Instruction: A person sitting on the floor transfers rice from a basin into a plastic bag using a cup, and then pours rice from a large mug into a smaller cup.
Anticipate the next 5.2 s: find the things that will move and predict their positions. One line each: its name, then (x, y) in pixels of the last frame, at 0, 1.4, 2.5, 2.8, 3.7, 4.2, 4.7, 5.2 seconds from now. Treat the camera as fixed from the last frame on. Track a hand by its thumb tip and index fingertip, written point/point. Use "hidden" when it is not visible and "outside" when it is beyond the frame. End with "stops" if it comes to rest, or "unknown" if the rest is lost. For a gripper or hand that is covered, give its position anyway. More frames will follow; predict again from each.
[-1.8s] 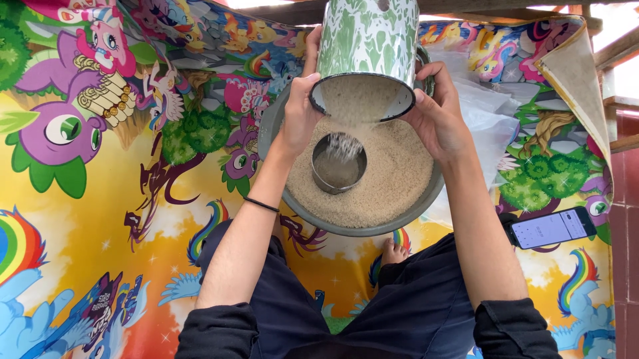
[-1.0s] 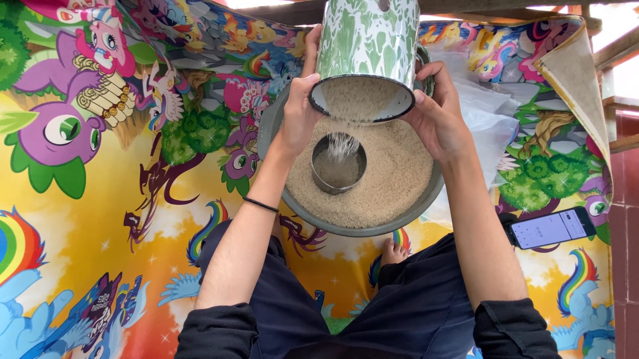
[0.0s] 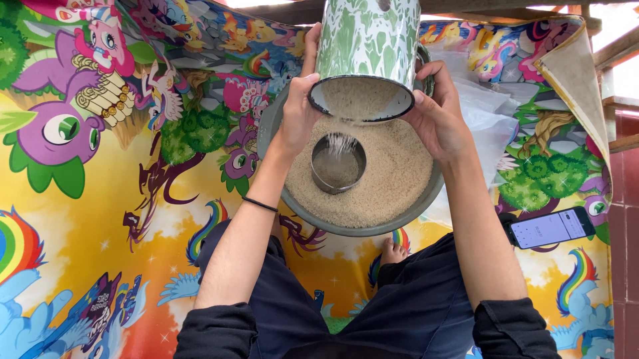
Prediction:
green and white marbled enamel mug: (366, 57) (366, 57) (354, 67) (354, 73) (369, 67) (365, 60) stops
left hand: (316, 78)/(318, 24) (316, 78)/(316, 25) (299, 77)/(301, 30) (301, 83)/(300, 36) (322, 87)/(323, 34) (321, 79)/(316, 26) (322, 81)/(313, 24) (326, 80)/(315, 23)
right hand: (415, 96)/(423, 78) (416, 96)/(422, 75) (411, 91)/(407, 57) (412, 94)/(400, 63) (420, 95)/(413, 68) (414, 90)/(412, 57) stops

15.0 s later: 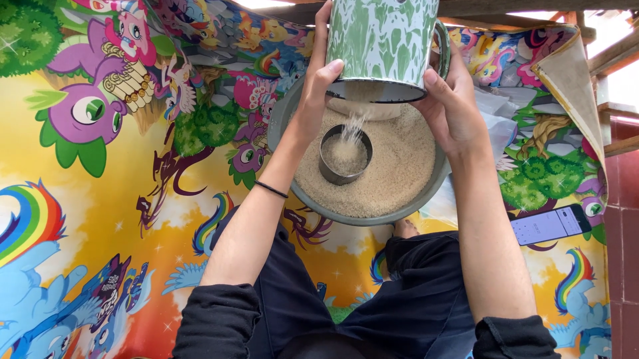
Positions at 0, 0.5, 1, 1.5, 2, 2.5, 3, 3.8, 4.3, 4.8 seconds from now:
green and white marbled enamel mug: (381, 45) (383, 44) (383, 44) (383, 44) (383, 45) (381, 45) (384, 46) (386, 45) (390, 53) (392, 55)
left hand: (340, 70)/(328, 5) (341, 69)/(329, 5) (340, 69)/(329, 5) (341, 71)/(329, 6) (342, 73)/(328, 5) (341, 74)/(328, 6) (343, 75)/(327, 6) (348, 80)/(331, 6) (365, 85)/(335, 11) (365, 87)/(337, 12)

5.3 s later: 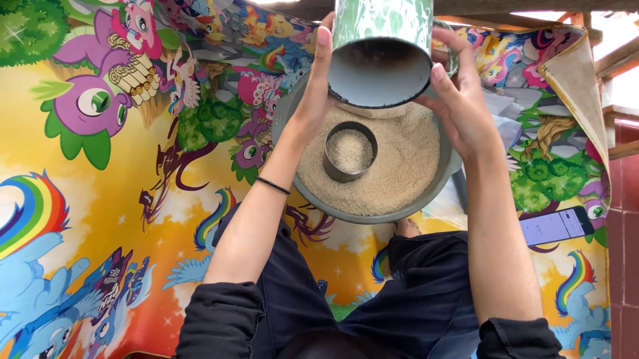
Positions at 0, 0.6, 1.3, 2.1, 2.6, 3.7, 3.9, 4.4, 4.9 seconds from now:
green and white marbled enamel mug: (381, 48) (384, 72) (436, 82) (418, 132) (416, 149) (404, 152) (408, 147) (425, 132) (431, 87)
left hand: (325, 47)/(334, 11) (347, 72)/(349, 59) (345, 68)/(345, 48) (283, 74)/(258, 36) (279, 78)/(252, 36) (287, 81)/(262, 38) (286, 82)/(262, 40) (290, 84)/(268, 43) (297, 86)/(276, 44)
right hand: (431, 73)/(434, 29) (401, 118)/(416, 88) (428, 129)/(447, 119) (409, 155)/(416, 164) (403, 176)/(411, 177) (410, 161)/(420, 172) (422, 154)/(428, 167) (447, 139)/(449, 147) (457, 109)/(455, 111)

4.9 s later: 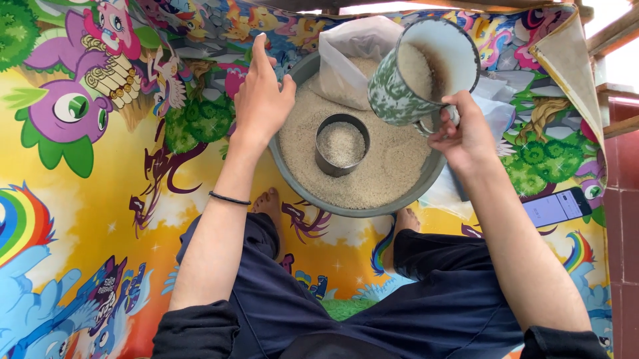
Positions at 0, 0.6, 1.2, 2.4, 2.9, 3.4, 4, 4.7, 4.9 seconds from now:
green and white marbled enamel mug: (424, 74) (379, 56) (347, 59) (355, 53) (358, 48) stops
left hand: (283, 79)/(258, 36) (286, 76)/(274, 41) (293, 41)/(314, 40) (303, 43)/(327, 29) (304, 41)/(333, 39) (311, 41)/(324, 16) (316, 45)/(326, 15) (323, 51)/(317, 15) (325, 52)/(317, 13)
right hand: (452, 97)/(450, 98) (406, 91)/(402, 94) (381, 98)/(376, 105) (409, 59)/(379, 55) (417, 55)/(391, 51) (414, 61)/(405, 42) (409, 68)/(416, 36) (410, 72)/(421, 33) (411, 71)/(419, 30)

